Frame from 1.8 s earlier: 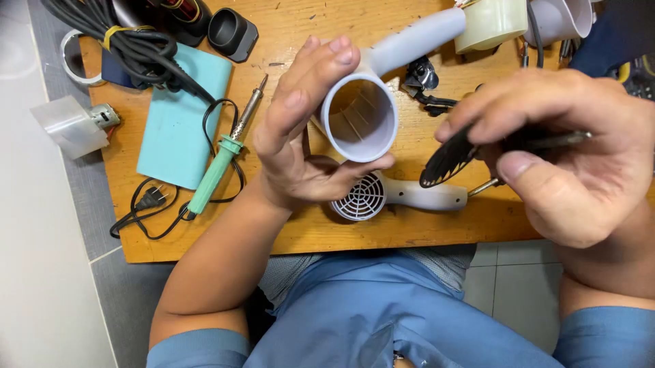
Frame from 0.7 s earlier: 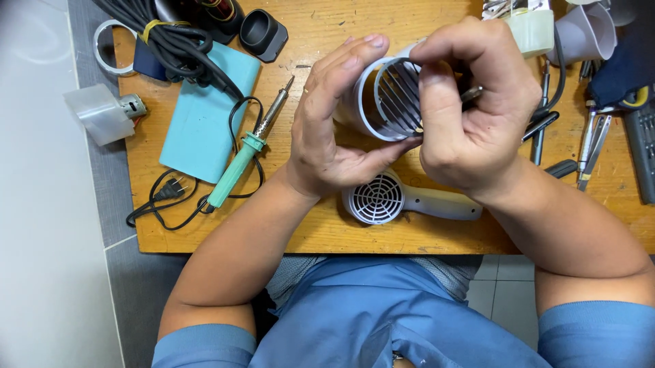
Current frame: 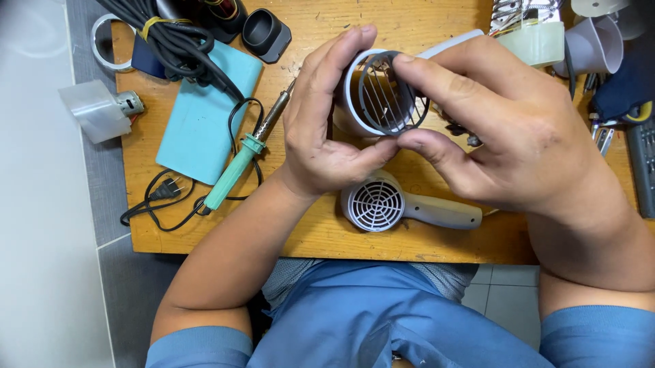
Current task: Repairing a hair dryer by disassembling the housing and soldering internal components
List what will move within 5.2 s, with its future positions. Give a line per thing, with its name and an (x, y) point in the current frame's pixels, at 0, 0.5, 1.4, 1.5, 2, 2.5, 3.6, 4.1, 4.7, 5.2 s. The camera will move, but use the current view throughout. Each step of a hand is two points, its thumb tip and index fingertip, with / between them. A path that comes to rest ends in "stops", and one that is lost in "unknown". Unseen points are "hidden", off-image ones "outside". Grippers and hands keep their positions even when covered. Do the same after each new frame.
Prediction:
lavender hair dryer front housing: (366, 90) (359, 93) (349, 101) (348, 100) (349, 104) (345, 111) (355, 106) (361, 108) (359, 111) (361, 86)
round black slotted grille: (394, 94) (378, 92) (379, 88) (381, 87) (381, 84) (376, 94) (384, 107) (386, 115) (385, 118) (496, 82)
black-handled screwdriver: (473, 140) (466, 126) (467, 122) (469, 121) (468, 123) (462, 127) hidden hidden hidden (560, 130)
left hand: (404, 132)/(354, 37) (394, 132)/(357, 41) outside outside outside (428, 358)/(453, 364) (392, 146)/(359, 50) (391, 142)/(361, 57) (391, 150)/(359, 59) (359, 125)/(285, 29)
right hand: (407, 138)/(402, 61) (387, 134)/(390, 67) (382, 127)/(388, 58) (383, 124)/(391, 59) (388, 125)/(395, 58) (379, 129)/(388, 70) (387, 144)/(407, 56) (387, 149)/(411, 69) (386, 153)/(404, 65) (514, 125)/(533, 44)

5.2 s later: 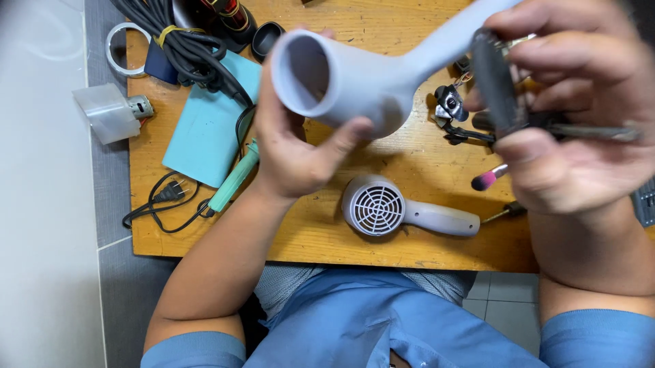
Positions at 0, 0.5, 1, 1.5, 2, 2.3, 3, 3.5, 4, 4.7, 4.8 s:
lavender hair dryer front housing: (368, 90) (339, 82) (365, 106) (364, 112) (376, 115) (370, 117) (351, 138) (350, 127) (359, 115) (372, 118) (372, 114)
round black slotted grille: (497, 84) (432, 135) (423, 194) (399, 156) (420, 142) (372, 135) (358, 120) (345, 106) (344, 105) (350, 126) (353, 123)
black-handled screwdriver: (558, 128) (519, 188) (537, 149) (542, 152) (534, 157) (529, 160) (518, 166) (517, 151) (469, 242) (493, 253) (494, 252)
left hand: (366, 126)/(298, 35) (233, 58)/(304, 26) (284, 76)/(315, 69) (295, 67)/(359, 68) (315, 84)/(353, 92) (320, 85)/(368, 97) (303, 70)/(350, 63) (327, 78)/(357, 66) (327, 74)/(325, 40) (331, 73)/(366, 66) (331, 74)/(364, 66)
right hand: (515, 123)/(530, 50) (424, 189)/(443, 135) (417, 224)/(442, 214) (396, 187)/(417, 173) (408, 172)/(432, 165) (404, 201)/(413, 168) (394, 229)/(393, 194) (391, 211)/(404, 185) (390, 197)/(412, 179) (403, 213)/(427, 192) (405, 212)/(427, 189)

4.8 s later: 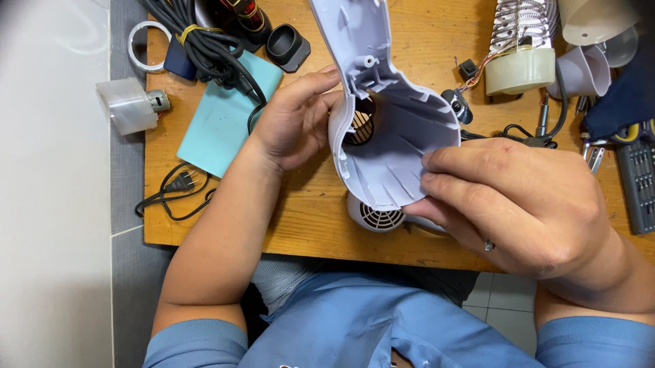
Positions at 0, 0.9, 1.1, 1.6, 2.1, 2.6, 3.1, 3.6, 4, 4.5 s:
lavender hair dryer front housing: (379, 114) (379, 120) (380, 117) (367, 148) (400, 142) (408, 139) (410, 134) stops
round black slotted grille: (360, 123) (368, 109) (370, 108) hidden hidden hidden hidden hidden hidden hidden
black-handled screwdriver: (489, 244) (479, 242) (483, 243) (474, 215) (487, 203) (493, 207) stops
left hand: (341, 76)/(372, 70) (340, 78)/(354, 76) (338, 76)/(352, 79) (361, 103)/(366, 95) (368, 108)/(373, 90) (364, 104)/(366, 92) (372, 103)/(372, 95) (372, 107)/(375, 98) (370, 106)/(375, 97) (371, 105)/(378, 92)
right hand: (407, 206)/(428, 185) (404, 201)/(429, 177) (405, 197)/(430, 179) (416, 207)/(417, 200) (433, 208)/(443, 193) (436, 206)/(446, 199) (430, 209)/(450, 196) (431, 211)/(451, 199) stops

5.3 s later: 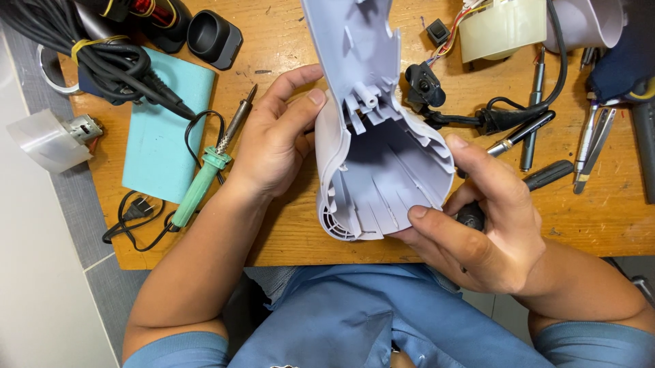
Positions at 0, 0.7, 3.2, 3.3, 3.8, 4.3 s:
lavender hair dryer front housing: (375, 133) (374, 133) (291, 122) (302, 124) (298, 133) (314, 136)
black-handled screwdriver: (469, 218) (469, 218) (445, 216) (390, 176) (355, 141) hidden
left hand: (321, 96)/(322, 73) (320, 96)/(323, 75) (257, 62)/(306, 45) (258, 63)/(307, 47) (262, 63)/(309, 44) (278, 68)/(319, 52)
right hand: (404, 221)/(420, 208) (404, 223)/(419, 210) (479, 315)/(543, 271) (427, 245)/(437, 203) (361, 188)/(386, 159) (354, 130)/(361, 119)

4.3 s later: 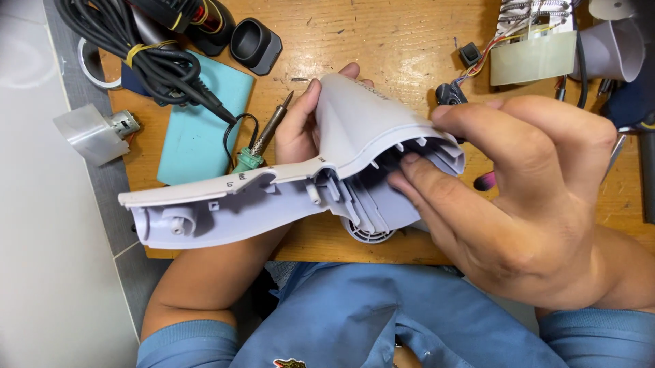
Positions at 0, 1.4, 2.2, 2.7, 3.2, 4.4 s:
lavender hair dryer front housing: (353, 153) (360, 146) (358, 156) (354, 158) (356, 158) (349, 139)
left hand: (316, 83)/(354, 68) (325, 84)/(364, 74) (327, 87)/(365, 71) (327, 85)/(365, 73) (326, 82)/(373, 110) (314, 81)/(321, 84)
right hand: (404, 161)/(412, 152) (412, 121)/(445, 148) (415, 144)/(447, 194) (412, 149)/(441, 194) (414, 151)/(442, 189) (409, 140)/(428, 164)

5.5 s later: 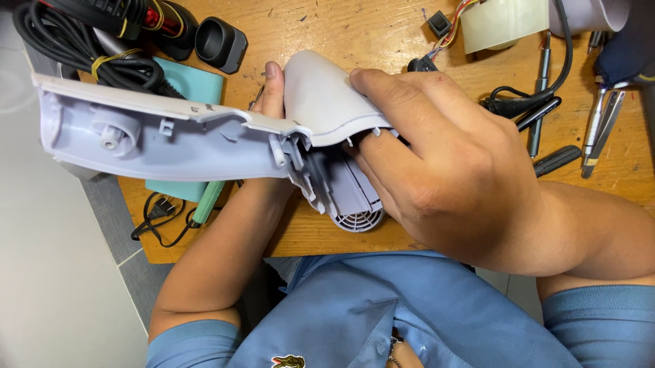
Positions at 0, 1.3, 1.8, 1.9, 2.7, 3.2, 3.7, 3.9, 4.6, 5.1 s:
lavender hair dryer front housing: (315, 125) (315, 133) (313, 123) (315, 121) (320, 119) (323, 124) (321, 123) (323, 127) (332, 129) (328, 117)
left hand: (275, 65)/(305, 78) (279, 67)/(305, 80) (277, 69)/(308, 83) (279, 70)/(310, 82) (280, 71)/(320, 79) (282, 72)/(322, 92) (279, 74)/(320, 83) (280, 75)/(327, 86) (280, 76)/(301, 103) (298, 89)/(303, 90)
right hand: (366, 127)/(382, 135) (355, 145)/(384, 157) (353, 119)/(395, 135) (366, 109)/(408, 140) (367, 107)/(389, 121) (364, 120)/(377, 117) (355, 125)/(364, 100) (351, 130)/(370, 109) (369, 127)/(383, 105) (350, 125)/(356, 93)

